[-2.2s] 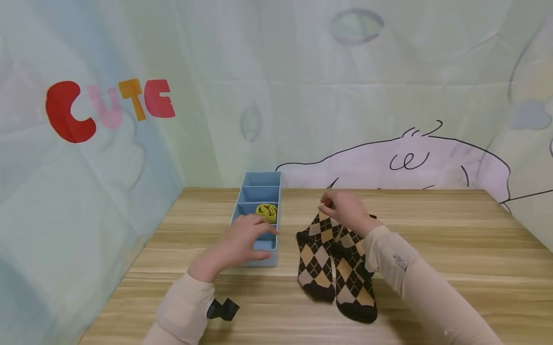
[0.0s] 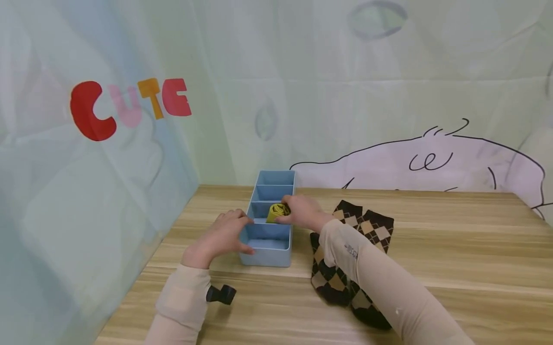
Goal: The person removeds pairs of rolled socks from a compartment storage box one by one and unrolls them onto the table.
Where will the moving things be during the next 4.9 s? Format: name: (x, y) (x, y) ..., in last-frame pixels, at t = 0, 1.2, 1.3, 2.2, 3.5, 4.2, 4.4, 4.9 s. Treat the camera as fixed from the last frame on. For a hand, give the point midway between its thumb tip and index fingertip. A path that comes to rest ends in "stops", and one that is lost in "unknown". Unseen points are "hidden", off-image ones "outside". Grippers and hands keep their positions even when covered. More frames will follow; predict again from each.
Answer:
yellow sock with cartoon cuff: (277, 212) (278, 209) (278, 208) (287, 203) (322, 212) (345, 223) (353, 227) (368, 235)
yellow sock with cartoon cuff: (277, 212) (278, 209) (278, 208) (287, 203) (322, 212) (345, 223) (353, 227) (368, 235)
left hand: (244, 236) (245, 237) (246, 236) (263, 227) (292, 235) (304, 243) (309, 246) (316, 249)
right hand: (268, 213) (269, 205) (269, 204) (279, 197) (313, 205) (335, 217) (343, 220) (360, 228)

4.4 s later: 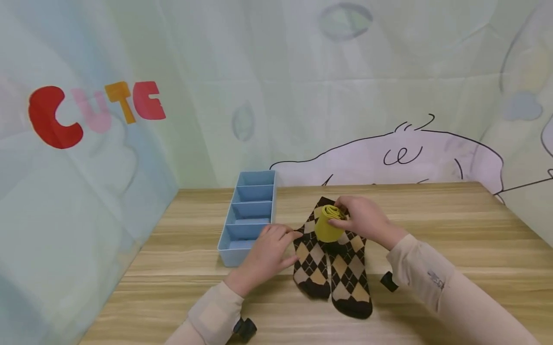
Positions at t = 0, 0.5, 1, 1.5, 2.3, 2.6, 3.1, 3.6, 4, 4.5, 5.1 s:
yellow sock with cartoon cuff: (330, 223) (345, 230) (360, 239) (371, 250) (378, 259) (380, 259) (382, 259) (384, 260) (387, 263) (389, 264) (392, 264)
yellow sock with cartoon cuff: (330, 223) (345, 230) (360, 239) (371, 250) (378, 259) (380, 259) (382, 259) (384, 260) (387, 263) (389, 264) (392, 264)
left hand: (289, 244) (297, 247) (303, 248) (316, 251) (350, 262) (357, 258) (362, 256) (367, 257) (371, 260) stops
right hand: (322, 217) (338, 223) (352, 232) (362, 242) (372, 249) (373, 249) (373, 249) (379, 251) (382, 248) (378, 258) (383, 260)

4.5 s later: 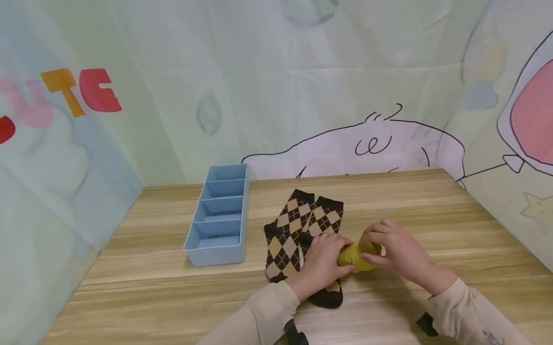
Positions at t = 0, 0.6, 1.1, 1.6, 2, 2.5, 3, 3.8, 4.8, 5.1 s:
left hand: (342, 253) (344, 253) (344, 253) (339, 252) (340, 254) (338, 244) (337, 246) (333, 243) (333, 263) (333, 266)

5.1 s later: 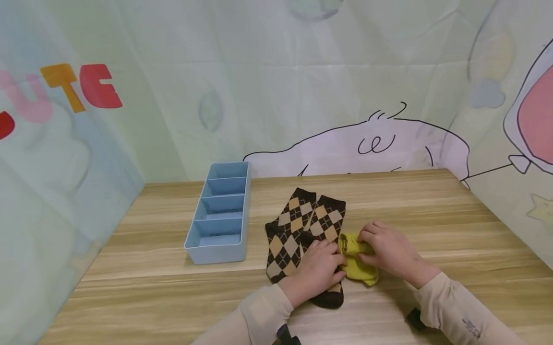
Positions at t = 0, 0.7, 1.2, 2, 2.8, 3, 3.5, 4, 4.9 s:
right hand: (347, 248) (348, 241) (348, 233) (347, 232) (348, 232) (348, 230) (348, 225) stops

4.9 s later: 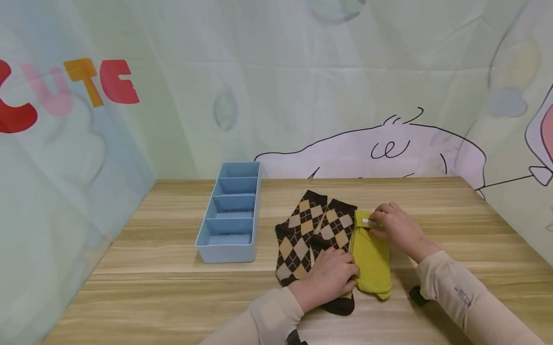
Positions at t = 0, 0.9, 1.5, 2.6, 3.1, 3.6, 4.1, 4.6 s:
yellow sock with cartoon cuff: (372, 254) (372, 253) (374, 255) (375, 253) (375, 252) (375, 252) (375, 249) (377, 243)
left hand: (345, 277) (343, 279) (345, 282) (345, 282) (350, 293) (352, 284) (353, 282) (357, 276)
right hand: (359, 225) (358, 218) (364, 213) (365, 208) (365, 216) (367, 214) (368, 208) (371, 202)

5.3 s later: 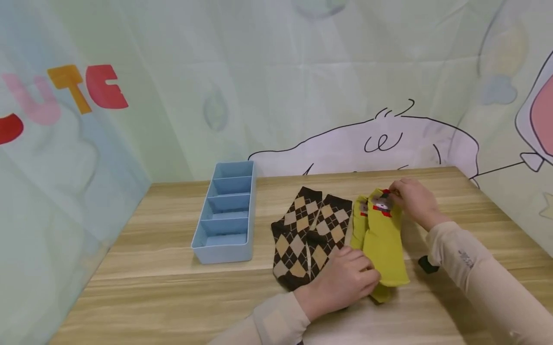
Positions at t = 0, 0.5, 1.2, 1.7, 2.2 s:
yellow sock with cartoon cuff: (385, 240) (400, 249) (407, 257) (406, 261) (407, 262)
left hand: (366, 276) (383, 290) (391, 300) (387, 307) (385, 315)
right hand: (379, 193) (390, 201) (395, 208) stops

